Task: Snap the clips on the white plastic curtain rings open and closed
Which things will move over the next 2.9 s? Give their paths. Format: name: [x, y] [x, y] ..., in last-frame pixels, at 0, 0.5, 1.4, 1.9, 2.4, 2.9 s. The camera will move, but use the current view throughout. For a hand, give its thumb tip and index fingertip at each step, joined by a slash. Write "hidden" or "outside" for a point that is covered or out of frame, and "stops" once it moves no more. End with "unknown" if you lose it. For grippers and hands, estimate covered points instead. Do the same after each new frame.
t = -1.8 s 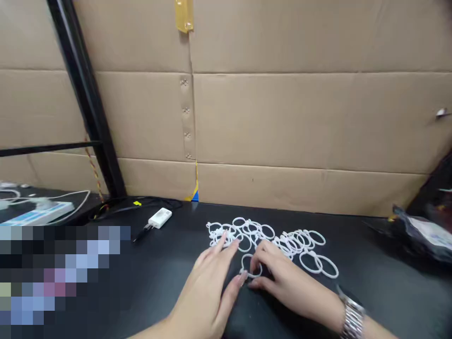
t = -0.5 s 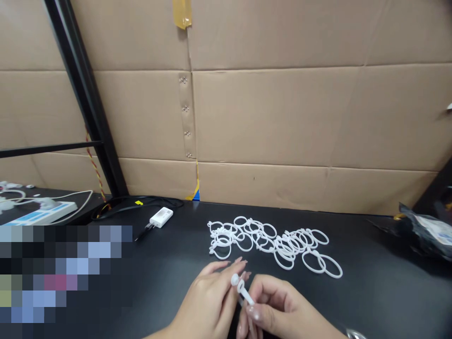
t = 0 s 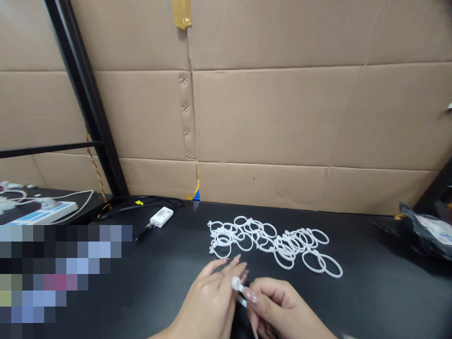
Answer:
white plastic curtain ring: [242, 294] [240, 295] [244, 285] [241, 292] [242, 296] [241, 299]
left hand: [234, 286]/[252, 271] [238, 288]/[251, 273] [241, 280]/[255, 264] [237, 286]/[254, 281] [239, 288]/[250, 274] [241, 288]/[254, 280]
right hand: [245, 287]/[255, 321] [241, 295]/[259, 336] [253, 283]/[252, 309] [249, 296]/[260, 336] [248, 291]/[262, 333] [246, 295]/outside

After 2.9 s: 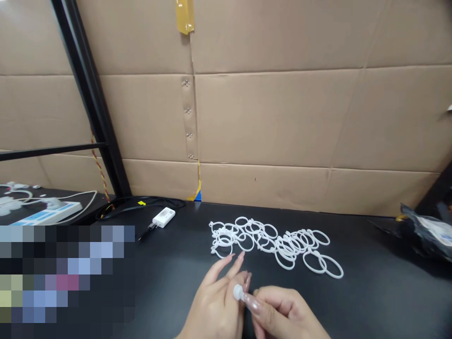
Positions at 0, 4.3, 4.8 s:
left hand: [242, 287]/[254, 279] outside/[259, 262] [259, 333]/[254, 254]

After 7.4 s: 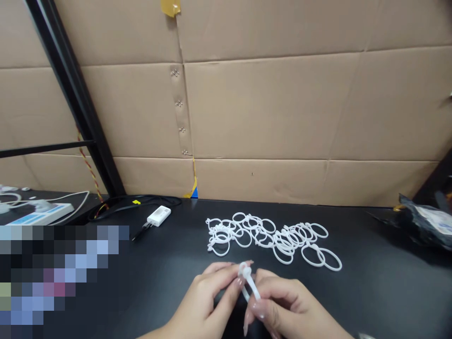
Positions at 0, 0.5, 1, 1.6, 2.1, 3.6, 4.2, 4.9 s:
white plastic curtain ring: [249, 284] [248, 297] [244, 297] [238, 286] hidden [240, 286] [241, 289] [244, 307]
left hand: [243, 282]/[258, 270] [263, 330]/[261, 268] [257, 307]/[266, 277] [232, 285]/[246, 253] [243, 307]/[257, 270] [251, 294]/[249, 253] [258, 305]/[255, 265] outside/[269, 280]
right hand: [253, 307]/[244, 326] [246, 325]/[237, 336] [242, 327]/[230, 330] [240, 322]/[266, 322] [241, 306]/[254, 320] [246, 314]/[253, 321] [250, 315]/[261, 326] [252, 319]/outside

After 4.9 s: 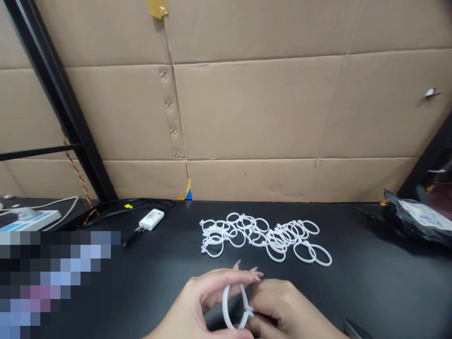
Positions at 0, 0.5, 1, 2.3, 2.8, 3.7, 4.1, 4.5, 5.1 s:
white plastic curtain ring: [236, 307] [235, 314] [235, 317] [233, 277] [252, 260] [297, 232] hidden hidden hidden
white plastic curtain ring: [256, 238] [256, 238] [256, 238] [256, 238] [256, 238] [256, 238] [256, 238] [260, 244] [238, 275]
left hand: outside/[259, 278] outside/[254, 280] outside/[259, 294] [230, 252]/[249, 270] [223, 247]/[233, 246] [221, 258]/[224, 228] [225, 263]/[226, 233] [225, 264]/[230, 239] [243, 274]/[246, 286]
right hand: [244, 318]/outside [236, 324]/outside [230, 332]/outside [246, 286]/[235, 280] [253, 272]/[256, 286] [294, 225]/[297, 235] [260, 253]/[259, 250] [263, 249]/[265, 256] [254, 290]/[248, 299]

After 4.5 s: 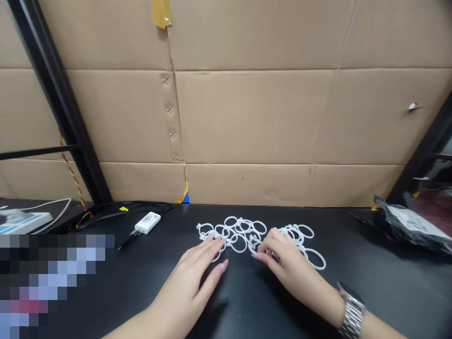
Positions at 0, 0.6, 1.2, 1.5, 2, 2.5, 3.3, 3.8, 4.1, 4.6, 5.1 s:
white plastic curtain ring: [257, 248] [236, 277] [228, 295] [227, 284] [226, 289] [227, 297] [225, 310] [228, 300] [224, 296] [286, 226] hidden
left hand: [222, 268]/[227, 243] [239, 278]/[243, 290] [219, 281]/[230, 282] [219, 277]/[222, 297] [225, 285]/[230, 302] [224, 288]/[234, 302] [230, 300]/[240, 295] [225, 286]/[241, 290] [223, 289]/[240, 282] [229, 286]/[236, 256] [228, 287]/[239, 262]
right hand: [260, 253]/[262, 260] [250, 294]/[244, 303] [227, 314]/[236, 317] [237, 293]/[236, 314] [234, 298]/[238, 330] [236, 285]/[250, 323] [231, 302]/outside [235, 296]/outside unknown

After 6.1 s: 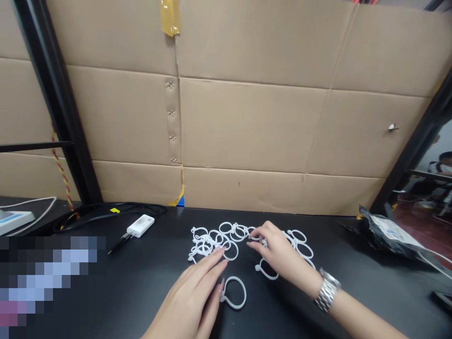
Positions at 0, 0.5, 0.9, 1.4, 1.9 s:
white plastic curtain ring: [252, 233] [251, 233] [246, 274] [231, 294] [224, 296]
left hand: [217, 285]/[230, 262] [214, 282]/[226, 260] [223, 286]/[228, 256] [223, 293]/[228, 284] [222, 289]/[236, 288]
right hand: [251, 243]/[250, 242] [247, 230]/[246, 225] [251, 268]/[255, 274] [232, 329]/[231, 319] [229, 315]/outside

